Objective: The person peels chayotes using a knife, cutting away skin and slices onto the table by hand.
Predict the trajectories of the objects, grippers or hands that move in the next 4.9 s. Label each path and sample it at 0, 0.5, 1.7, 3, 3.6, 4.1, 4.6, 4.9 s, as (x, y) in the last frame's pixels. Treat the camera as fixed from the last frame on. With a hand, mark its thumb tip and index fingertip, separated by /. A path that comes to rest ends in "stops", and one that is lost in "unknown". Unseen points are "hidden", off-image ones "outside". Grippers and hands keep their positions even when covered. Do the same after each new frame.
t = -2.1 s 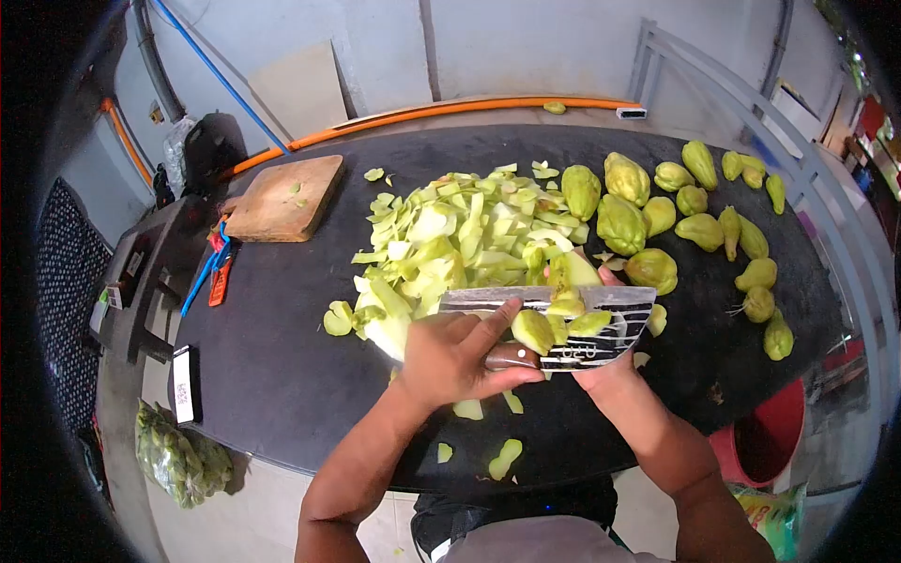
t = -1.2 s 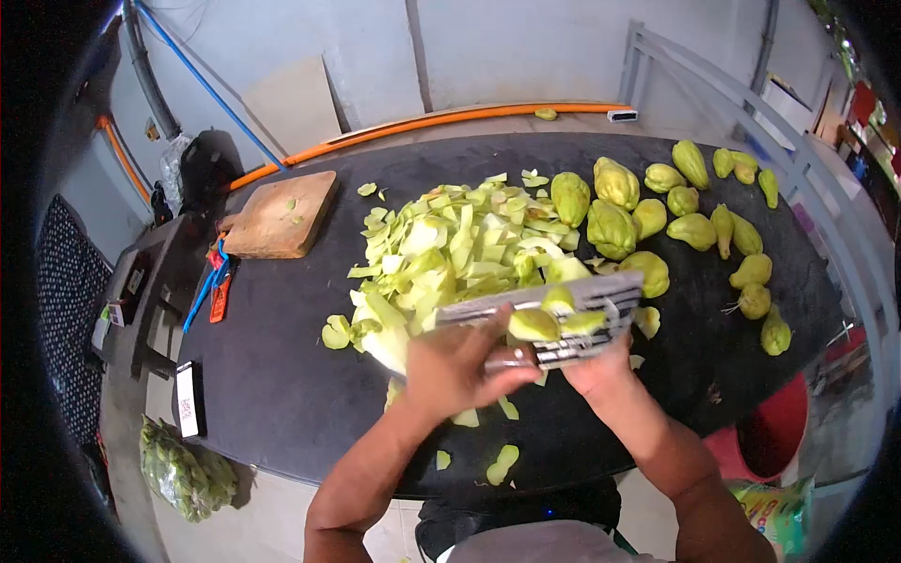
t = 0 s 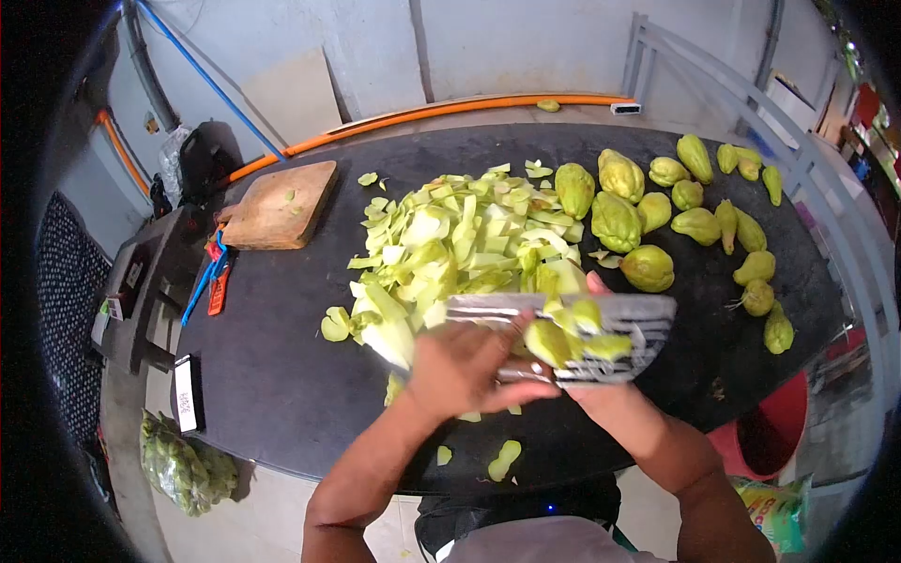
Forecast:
striped cleaver with wooden handle: (572, 335) (512, 275) (566, 340) (583, 313) (584, 332) (573, 323) (535, 269) (589, 334)
large green chayote: (567, 291) (564, 316) (567, 292) (602, 264) (580, 280) (572, 283) (581, 291) (587, 276)
left hand: (545, 392)/(526, 309) (489, 332)/(460, 285) (539, 401)/(524, 316) (568, 366)/(538, 298) (557, 378)/(538, 305) (547, 372)/(523, 306) (516, 315)/(482, 284) (563, 381)/(548, 310)
right hand: (604, 286)/(562, 275) (593, 290)/(557, 279) (593, 274)/(554, 261) (631, 242)/(594, 233) (604, 262)/(572, 252) (597, 254)/(559, 253) (602, 250)/(566, 250) (616, 259)/(574, 257)

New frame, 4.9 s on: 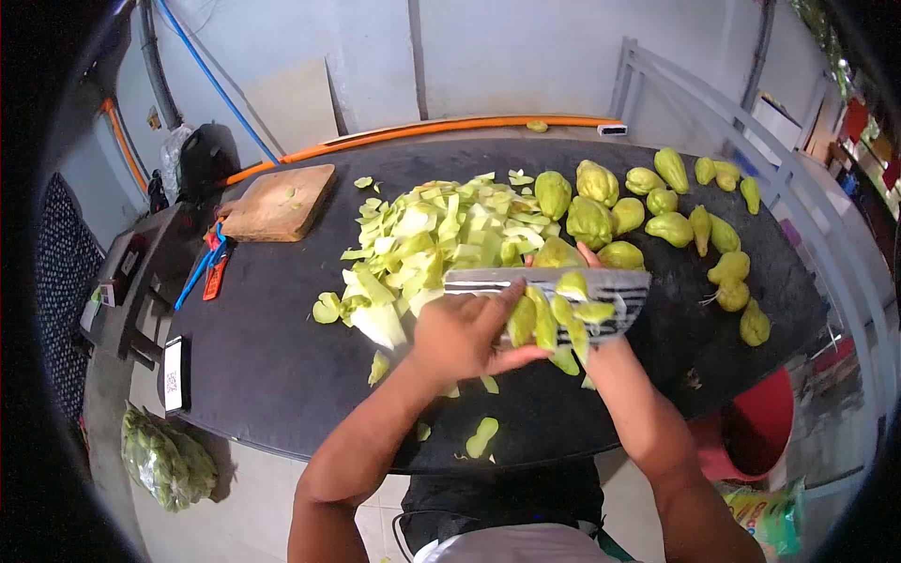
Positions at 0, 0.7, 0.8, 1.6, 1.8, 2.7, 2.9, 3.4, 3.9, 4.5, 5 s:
striped cleaver with wooden handle: (558, 304) (570, 316) (562, 311) (549, 292) (495, 236) (573, 322) (573, 321) (569, 315) (539, 292) stops
large green chayote: (559, 263) (556, 270) (556, 268) (550, 256) (539, 280) (557, 267) (558, 267) (559, 259) (551, 250) stops
left hand: (536, 351)/(519, 280) (548, 366)/(540, 296) (538, 357)/(525, 286) (516, 330)/(500, 273) (473, 279)/(451, 257) (544, 363)/(545, 295) (542, 360)/(543, 294) (531, 358)/(529, 289) (517, 335)/(500, 273) (522, 337)/(503, 279) (520, 339)/(507, 271)
right hand: (585, 247)/(547, 246) (579, 242)/(540, 249) (578, 245)/(542, 251) (572, 237)/(541, 234) (560, 238)/(523, 243) (581, 241)/(544, 239) (582, 239)/(545, 238) (582, 234)/(549, 226) (575, 239)/(542, 230) (575, 242)/(543, 229) (576, 234)/(544, 223)

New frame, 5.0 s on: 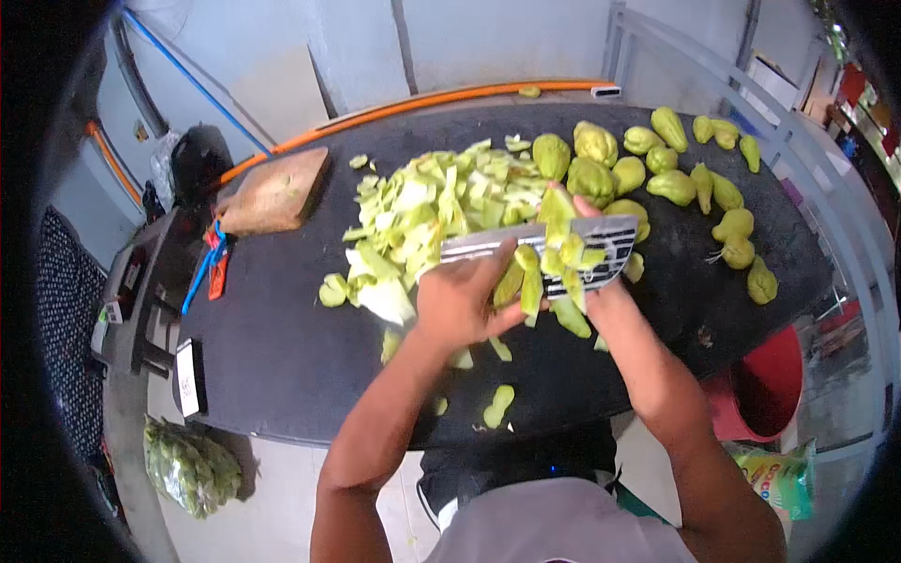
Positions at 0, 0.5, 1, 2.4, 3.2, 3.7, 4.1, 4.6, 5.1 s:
striped cleaver with wooden handle: (552, 256) (541, 253) (502, 211) (576, 275) (503, 209) (584, 282) (589, 285) (558, 261) (561, 265)
large green chayote: (559, 214) (555, 216) (562, 240) (564, 224) (562, 229) (568, 226) (563, 230) (558, 220) (558, 221)
left hand: (530, 304)/(512, 236) (520, 297)/(501, 229) (481, 256)/(455, 222) (543, 315)/(530, 251) (479, 255)/(453, 223) (558, 329)/(553, 257) (557, 333)/(559, 264) (535, 310)/(518, 242) (534, 309)/(517, 246)
right hand: (578, 194)/(545, 185) (580, 201)/(547, 194) (578, 202)/(545, 200) (585, 200)/(553, 190) (585, 194)/(548, 195) (588, 203)/(558, 197) (579, 205)/(551, 206) (577, 202)/(543, 203) (579, 195)/(540, 191)

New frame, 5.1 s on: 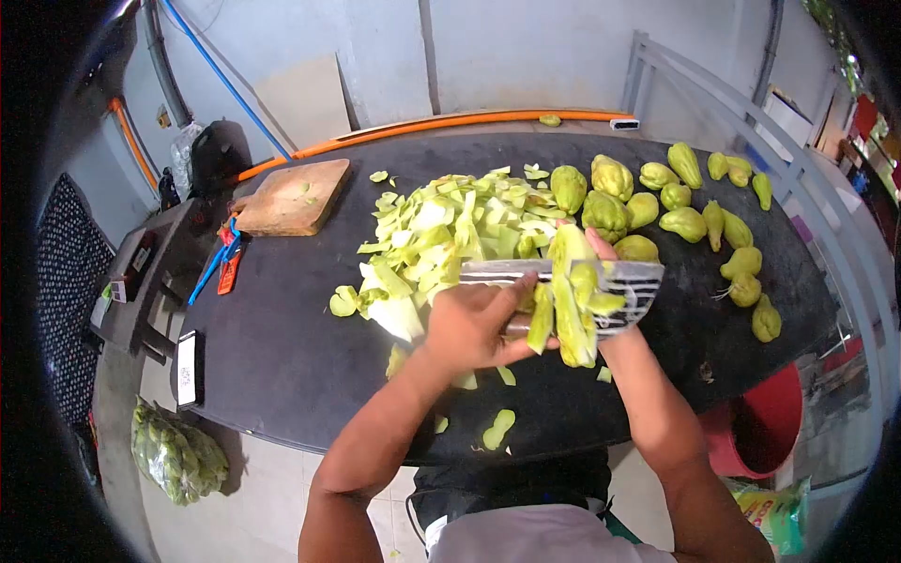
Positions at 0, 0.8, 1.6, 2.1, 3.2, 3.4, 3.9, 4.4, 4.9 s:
striped cleaver with wooden handle: (572, 296) (590, 311) (579, 296) (518, 233) (581, 245) (581, 244) (587, 251) stops
large green chayote: (572, 252) (578, 259) (571, 252) (569, 274) (612, 270) stops
left hand: (541, 337)/(531, 275) (565, 357)/(558, 288) (549, 346)/(529, 284) (498, 271)/(480, 256) (568, 315)/(562, 311) (571, 315)/(563, 307) (572, 321)/(564, 311) (578, 326)/(566, 322) (575, 322)/(570, 321)
right hand: (594, 229)/(556, 222) (599, 236)/(568, 225) (591, 228)/(556, 232) (596, 230)/(557, 239) (635, 234)/(616, 235) (635, 234)/(615, 234) (636, 234)/(619, 233) (634, 229)/(615, 230) (630, 226)/(609, 226)

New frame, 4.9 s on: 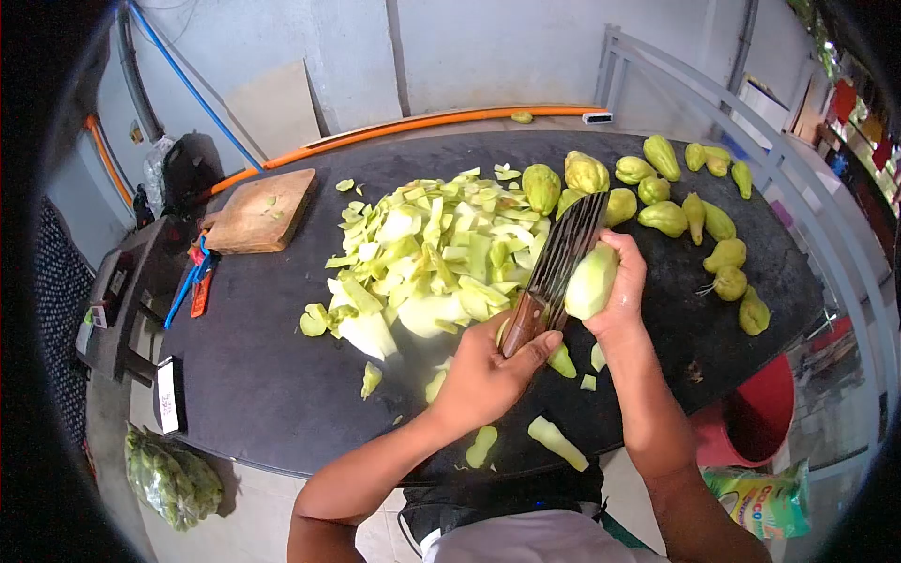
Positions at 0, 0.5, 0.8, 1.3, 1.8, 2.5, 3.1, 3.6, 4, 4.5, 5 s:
striped cleaver with wooden handle: (565, 259) (516, 258) (509, 255) (514, 245) (526, 258) (460, 228) (481, 235) (502, 249) (519, 260) (520, 259) (527, 272)
large green chayote: (590, 280) (556, 279) (546, 276) (542, 268) (550, 285) (562, 251) (591, 256) (578, 265) (577, 270) stops
left hand: (553, 337)/(548, 336) (504, 316)/(498, 313) (506, 313)/(496, 322) (525, 314)/(517, 324) (532, 324)/(523, 337) (467, 273)/(461, 279) (475, 276)/(461, 298) (502, 297)/(487, 309) (517, 314)/(496, 327) (516, 316)/(496, 333) (523, 328)/(499, 344)
right hand: (609, 228)/(585, 229) (562, 276)/(541, 253) (544, 275)/(531, 250) (537, 261)/(531, 240) (548, 254)/(537, 251) (611, 210)/(572, 206) (608, 220)/(577, 224) (597, 226)/(565, 219) (601, 214)/(566, 226) (606, 214)/(572, 231) (596, 213)/(565, 230)

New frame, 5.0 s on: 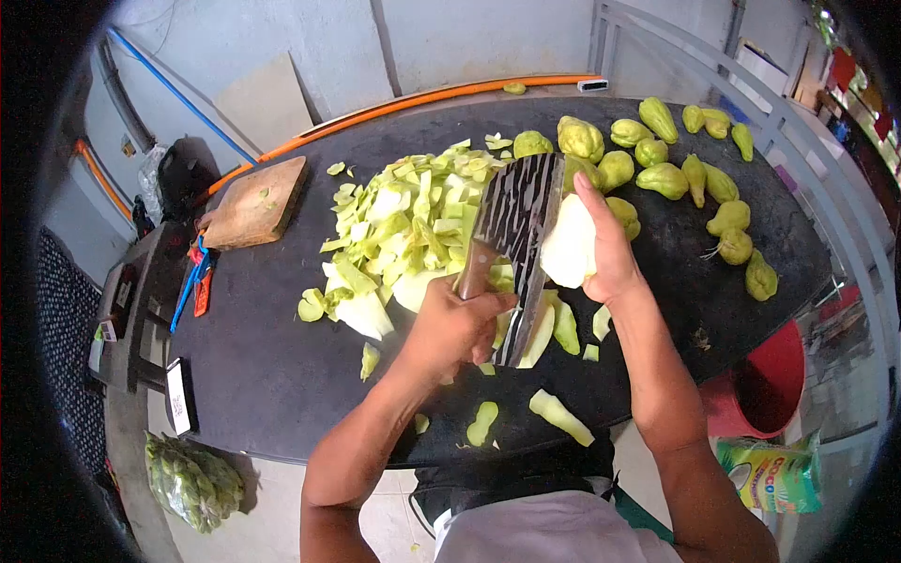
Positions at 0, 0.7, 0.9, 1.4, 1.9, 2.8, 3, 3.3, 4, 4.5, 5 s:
left hand: (515, 297)/(490, 316) (522, 303)/(503, 321) (522, 302)/(500, 325) (510, 301)/(494, 308) (516, 300)/(505, 316) (521, 296)/(504, 316) (513, 298)/(499, 314) (507, 299)/(495, 310) (518, 300)/(511, 289) (517, 310)/(508, 315) (514, 297)/(503, 307)
right hand: (584, 173)/(553, 194) (566, 182)/(548, 201) (540, 216)/(541, 215) (542, 211)/(543, 213) (541, 203)/(542, 200) (551, 194)/(549, 199) (557, 185)/(551, 200) (600, 164)/(566, 196) (574, 174)/(568, 188) (550, 196)/(547, 203) (556, 187)/(551, 199)

